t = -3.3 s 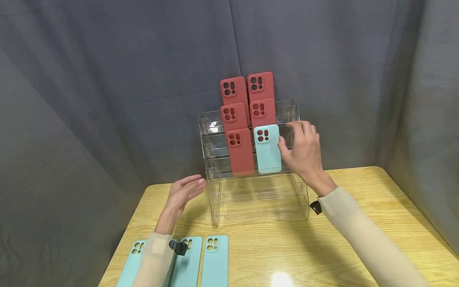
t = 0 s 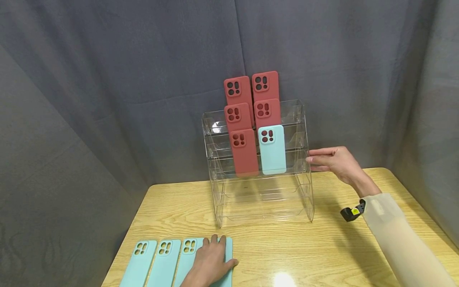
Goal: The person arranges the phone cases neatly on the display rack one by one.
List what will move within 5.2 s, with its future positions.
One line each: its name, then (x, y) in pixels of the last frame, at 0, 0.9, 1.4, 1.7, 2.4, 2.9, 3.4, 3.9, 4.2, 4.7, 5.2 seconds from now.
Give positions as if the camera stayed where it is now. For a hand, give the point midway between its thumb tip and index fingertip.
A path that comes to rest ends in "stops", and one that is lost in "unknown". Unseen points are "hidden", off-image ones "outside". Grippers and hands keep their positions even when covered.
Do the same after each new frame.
light blue phone case: (219, 264) (223, 266) (230, 255) (236, 240) (248, 190) (250, 170) (250, 175) (248, 176) stops
left hand: (233, 242) (235, 242) (242, 227) (247, 212) (253, 170) (253, 153) (255, 158) (253, 161) (254, 161) (246, 170) (225, 192)

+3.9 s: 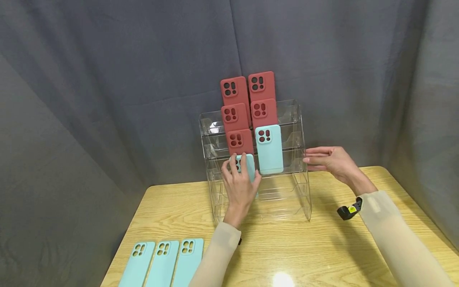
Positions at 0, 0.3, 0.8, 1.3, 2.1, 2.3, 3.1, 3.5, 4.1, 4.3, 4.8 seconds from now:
light blue phone case: (188, 264) (188, 264) (188, 264) (188, 264) (188, 264) (188, 264) (190, 265) (191, 267) (194, 266) (198, 262) (219, 240)
left hand: (251, 160) (251, 161) (243, 170) (223, 192) (209, 226) (207, 231) (207, 241) (209, 241) (212, 239) (214, 234) (229, 210)

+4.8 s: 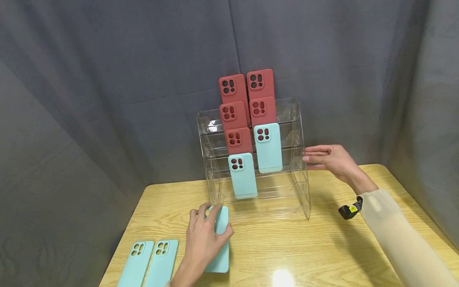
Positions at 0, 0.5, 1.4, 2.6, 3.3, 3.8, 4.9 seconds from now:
light blue phone case: (217, 239) (249, 204) (271, 166) (273, 173) stops
left hand: (228, 209) (255, 180) (275, 148) (279, 157) (237, 187) (206, 223) (179, 241)

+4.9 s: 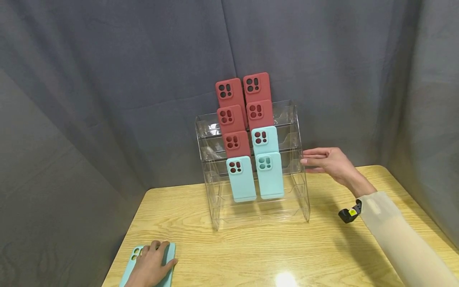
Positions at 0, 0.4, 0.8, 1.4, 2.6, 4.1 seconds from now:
light blue phone case: (161, 268) (163, 269) (166, 269) (179, 263) (241, 208) (275, 197)
left hand: (180, 245) (183, 246) (187, 247) (197, 233) (248, 184) (281, 176)

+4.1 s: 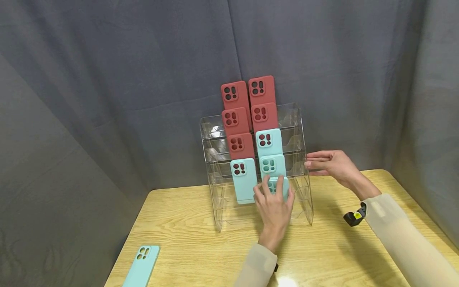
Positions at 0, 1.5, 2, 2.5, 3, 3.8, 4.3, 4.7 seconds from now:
light blue phone case: (141, 269) (141, 269) (141, 269) (141, 269) (143, 270) (143, 271) (154, 263) (172, 249)
left hand: (284, 178) (213, 195) (177, 219) (164, 237) (164, 245) (165, 246) (173, 234) (188, 221)

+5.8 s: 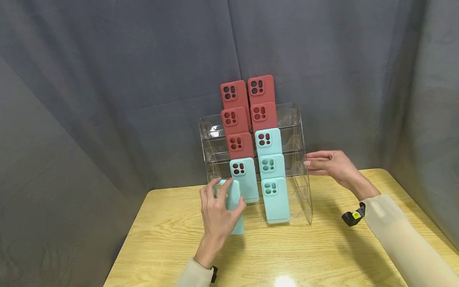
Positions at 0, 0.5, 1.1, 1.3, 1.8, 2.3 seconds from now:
light blue phone case: (231, 207) (244, 194) (249, 199) (250, 201) stops
left hand: (239, 186) (249, 175) (255, 181) (256, 182) stops

